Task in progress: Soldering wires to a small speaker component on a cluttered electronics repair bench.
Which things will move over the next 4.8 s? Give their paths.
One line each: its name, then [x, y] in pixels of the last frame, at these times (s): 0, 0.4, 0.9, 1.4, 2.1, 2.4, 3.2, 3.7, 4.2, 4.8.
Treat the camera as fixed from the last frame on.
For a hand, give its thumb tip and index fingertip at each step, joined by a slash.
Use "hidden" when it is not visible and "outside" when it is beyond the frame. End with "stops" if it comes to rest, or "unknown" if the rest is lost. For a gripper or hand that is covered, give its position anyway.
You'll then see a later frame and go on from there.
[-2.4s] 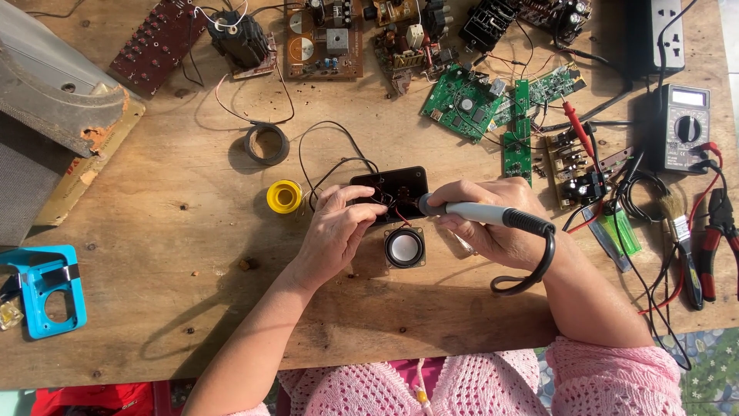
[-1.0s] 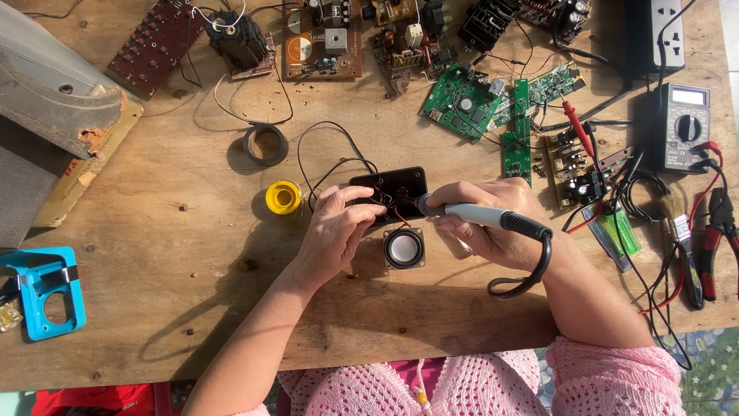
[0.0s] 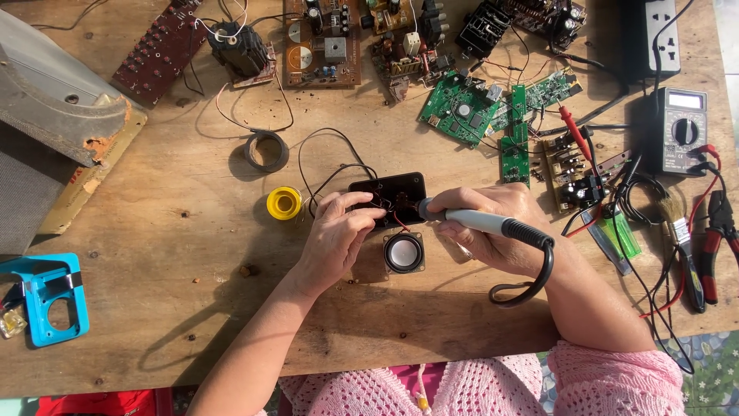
grey and black soldering iron: [475, 221] [468, 218] [472, 220] [469, 222] [469, 224] [466, 223] [476, 223] [481, 222] [485, 229] [489, 231]
left hand: [372, 226]/[372, 230] [372, 226]/[372, 229] [373, 224]/[373, 228] [373, 223]/[373, 227] [372, 224]/[372, 226] [372, 224]/[372, 226] [375, 224]/[375, 226] [379, 229]/[381, 229] [376, 221]/[385, 224] [375, 221]/[384, 214]
right hand: [439, 223]/[432, 208] [433, 222]/[425, 210] [437, 223]/[429, 211] [436, 224]/[428, 214] [435, 224]/[427, 214] [434, 224]/[425, 215] [440, 224]/[432, 212] [446, 224]/[437, 211] [454, 232]/[442, 221] [452, 235]/[442, 224]

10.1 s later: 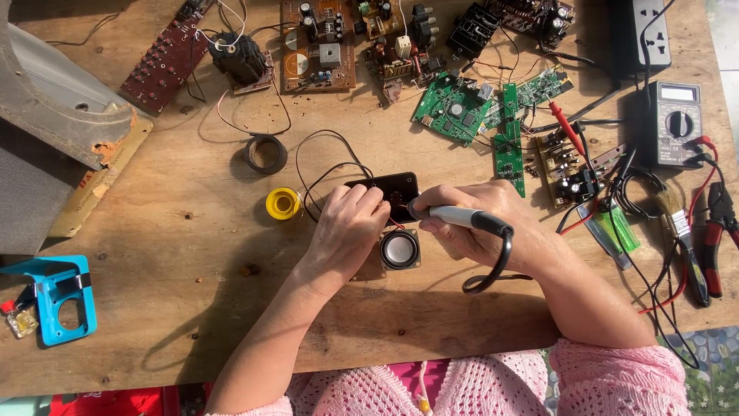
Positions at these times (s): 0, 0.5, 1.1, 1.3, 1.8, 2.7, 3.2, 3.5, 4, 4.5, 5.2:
left hand: [380, 208]/[380, 213] [380, 206]/[381, 212] [381, 206]/[380, 213] [380, 205]/[379, 214] [379, 202]/[378, 214] [378, 203]/[377, 215] [378, 203]/[376, 217] [377, 204]/[377, 216] [378, 203]/[378, 217] [377, 202]/[378, 218] [382, 207]/[393, 197]

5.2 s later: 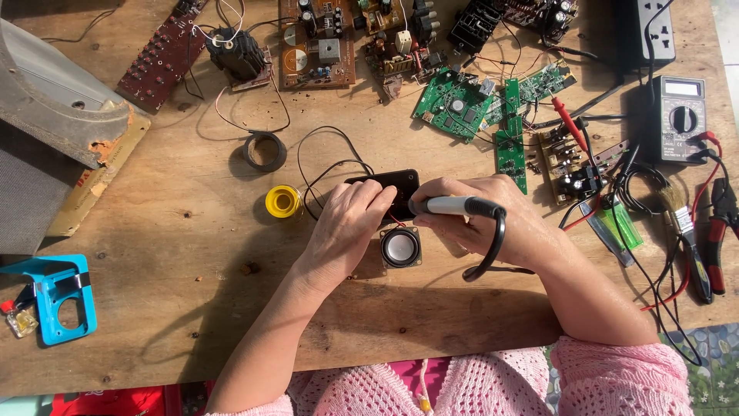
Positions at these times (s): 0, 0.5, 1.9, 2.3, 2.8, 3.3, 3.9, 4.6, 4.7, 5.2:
grey and black soldering iron: [449, 205] [470, 207] [507, 234] stops
left hand: [383, 205]/[394, 194] [372, 206]/[385, 197] [380, 204]/[370, 203] stops
right hand: [418, 218]/[419, 202] [427, 213]/[423, 198] [458, 232]/[462, 215] [456, 232]/[462, 217] [458, 228]/[462, 216] [458, 230]/[462, 215] [457, 230]/[460, 217] [459, 228]/[461, 216] stops

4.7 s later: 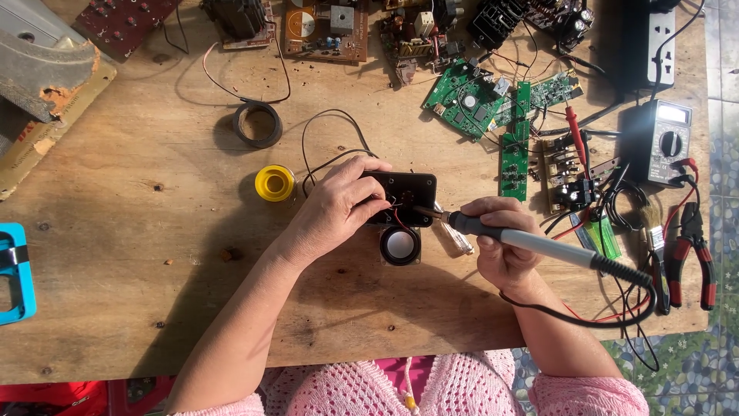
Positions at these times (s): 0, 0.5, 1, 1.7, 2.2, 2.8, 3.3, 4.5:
grey and black soldering iron: [529, 242] [526, 243] [526, 242] [520, 246] [526, 248] [517, 258] stops
right hand: [482, 237]/[483, 221] [480, 236]/[480, 222] [479, 237]/[477, 221] [473, 240]/[473, 224] [478, 241]/[479, 223] [470, 248]/[471, 230] stops

